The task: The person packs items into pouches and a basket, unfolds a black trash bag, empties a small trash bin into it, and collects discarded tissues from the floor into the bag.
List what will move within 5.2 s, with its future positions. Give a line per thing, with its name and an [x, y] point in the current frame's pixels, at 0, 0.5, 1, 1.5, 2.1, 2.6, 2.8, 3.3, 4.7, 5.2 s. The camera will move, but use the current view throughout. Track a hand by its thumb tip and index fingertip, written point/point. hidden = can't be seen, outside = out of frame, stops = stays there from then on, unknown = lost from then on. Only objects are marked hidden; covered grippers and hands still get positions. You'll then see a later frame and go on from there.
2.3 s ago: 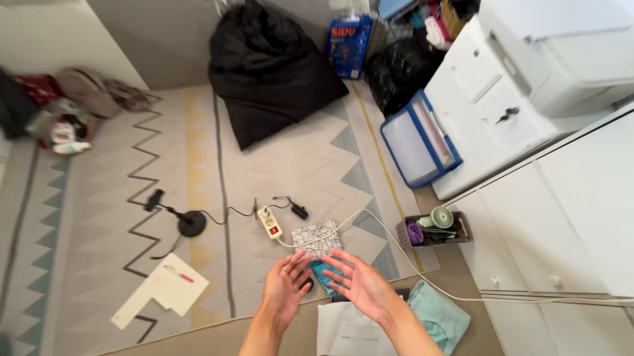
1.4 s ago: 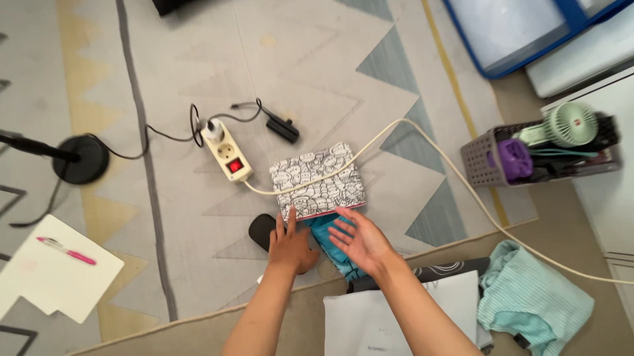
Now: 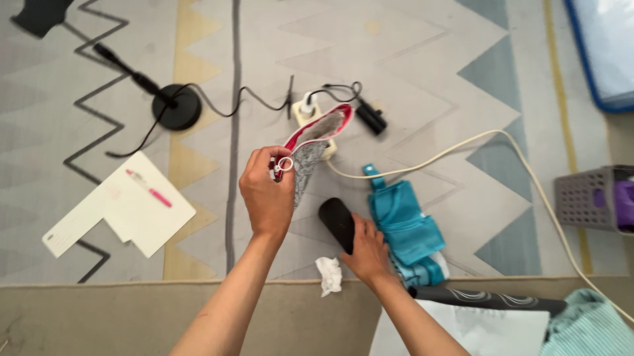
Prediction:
black-and-white patterned zipper pouch: [309, 150] [243, 184] outside outside hidden hidden hidden hidden outside outside
black glasses case: [338, 222] [314, 258] hidden hidden hidden hidden hidden hidden hidden hidden
left hand: [287, 159]/[286, 154] [224, 206]/[222, 202] outside unknown
right hand: [345, 257]/[356, 214] [336, 238]/[346, 238] [192, 273]/[170, 287] unknown

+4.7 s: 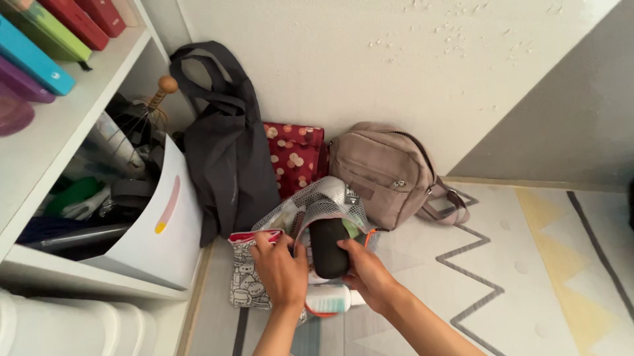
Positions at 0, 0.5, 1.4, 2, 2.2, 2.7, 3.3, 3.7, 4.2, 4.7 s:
black-and-white patterned zipper pouch: [248, 271] [265, 265] [281, 259] [291, 238] [282, 243] [284, 243] [285, 236] [275, 248] [231, 250] [231, 250]
gray mesh toiletry bag with orange trim: [322, 237] [336, 240] [349, 297] stops
left hand: [301, 248]/[290, 242] [307, 252]/[300, 248] [250, 228]/[228, 191] [246, 271]/[249, 245] [256, 277]/[251, 248] [244, 353]/[234, 347] outside/[256, 342] [265, 308]/[248, 277] [272, 283]/[258, 234] [338, 207]/[343, 201]
right hand: [344, 245]/[335, 248] [310, 237]/[321, 229] [289, 247]/[294, 244] [296, 222]/[298, 236] [294, 228]/[294, 235] [303, 227]/[304, 235] [286, 224]/[286, 227] [279, 226]/[277, 217] [303, 223]/[301, 196] [380, 181]/[361, 178]

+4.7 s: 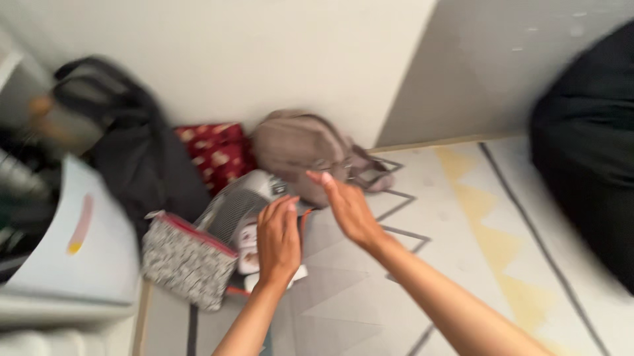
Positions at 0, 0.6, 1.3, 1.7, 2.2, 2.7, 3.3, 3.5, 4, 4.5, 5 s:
left hand: [291, 207]/[298, 200] [414, 205]/[412, 207] outside outside outside outside outside outside outside outside outside
right hand: [326, 177]/[311, 176] [455, 245]/[507, 183] outside outside outside outside outside outside outside outside outside

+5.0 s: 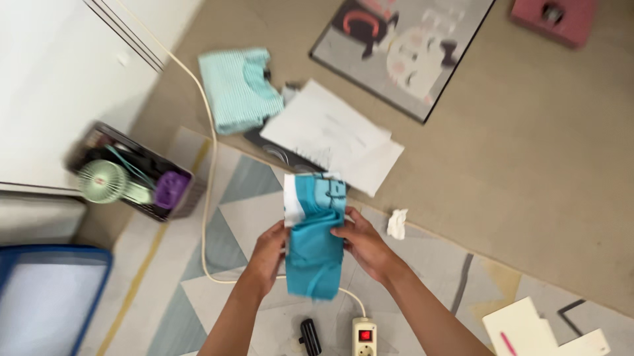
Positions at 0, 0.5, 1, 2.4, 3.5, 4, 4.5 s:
teal and white foldable bag: [315, 235] outside hidden hidden hidden hidden hidden
left hand: [290, 225]/[300, 221] [378, 281]/[358, 254] unknown
right hand: [331, 227]/[332, 209] [459, 297]/[400, 235] unknown

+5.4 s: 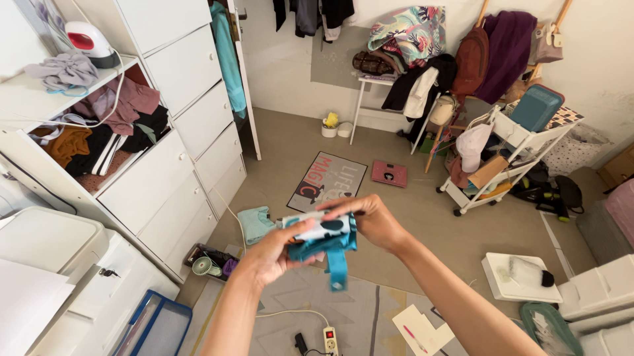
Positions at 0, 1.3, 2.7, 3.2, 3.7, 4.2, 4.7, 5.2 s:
teal and white foldable bag: [321, 237] [315, 217] [316, 228] [332, 228] [343, 231] [342, 238] [333, 228] [330, 213]
left hand: [303, 214]/[315, 224] [320, 221]/[308, 210] [322, 199]/[317, 201] [332, 216]/[333, 197] [336, 219]/[345, 201] [336, 228]/[343, 203] [322, 196]/[331, 204] [325, 195]/[328, 185]
right hand: [350, 229]/[325, 219] [341, 219]/[337, 206] [337, 233]/[331, 228] [346, 223]/[348, 218] [348, 230]/[351, 221] [348, 223]/[351, 215] [342, 216]/[344, 205] [338, 204]/[340, 194]

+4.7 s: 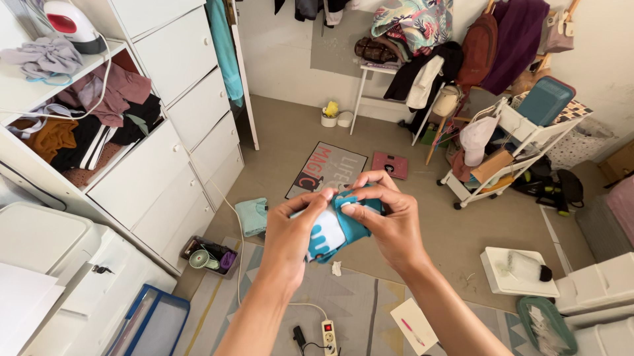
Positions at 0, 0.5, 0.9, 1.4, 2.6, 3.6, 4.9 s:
teal and white foldable bag: [335, 227] [332, 211] [313, 177] [313, 179] [300, 156] [251, 201] [242, 228]
left hand: [324, 194]/[333, 201] [327, 192]/[331, 181] [313, 162]/[316, 140] [310, 170]/[311, 149] [275, 135]/[284, 159] [201, 246]/[206, 244] [225, 249]/[227, 244]
right hand: [344, 214]/[347, 203] [340, 202]/[343, 191] [325, 165]/[327, 154] [321, 164]/[334, 133] [318, 132]/[312, 139] [253, 207]/[256, 204] [245, 232]/[247, 227]

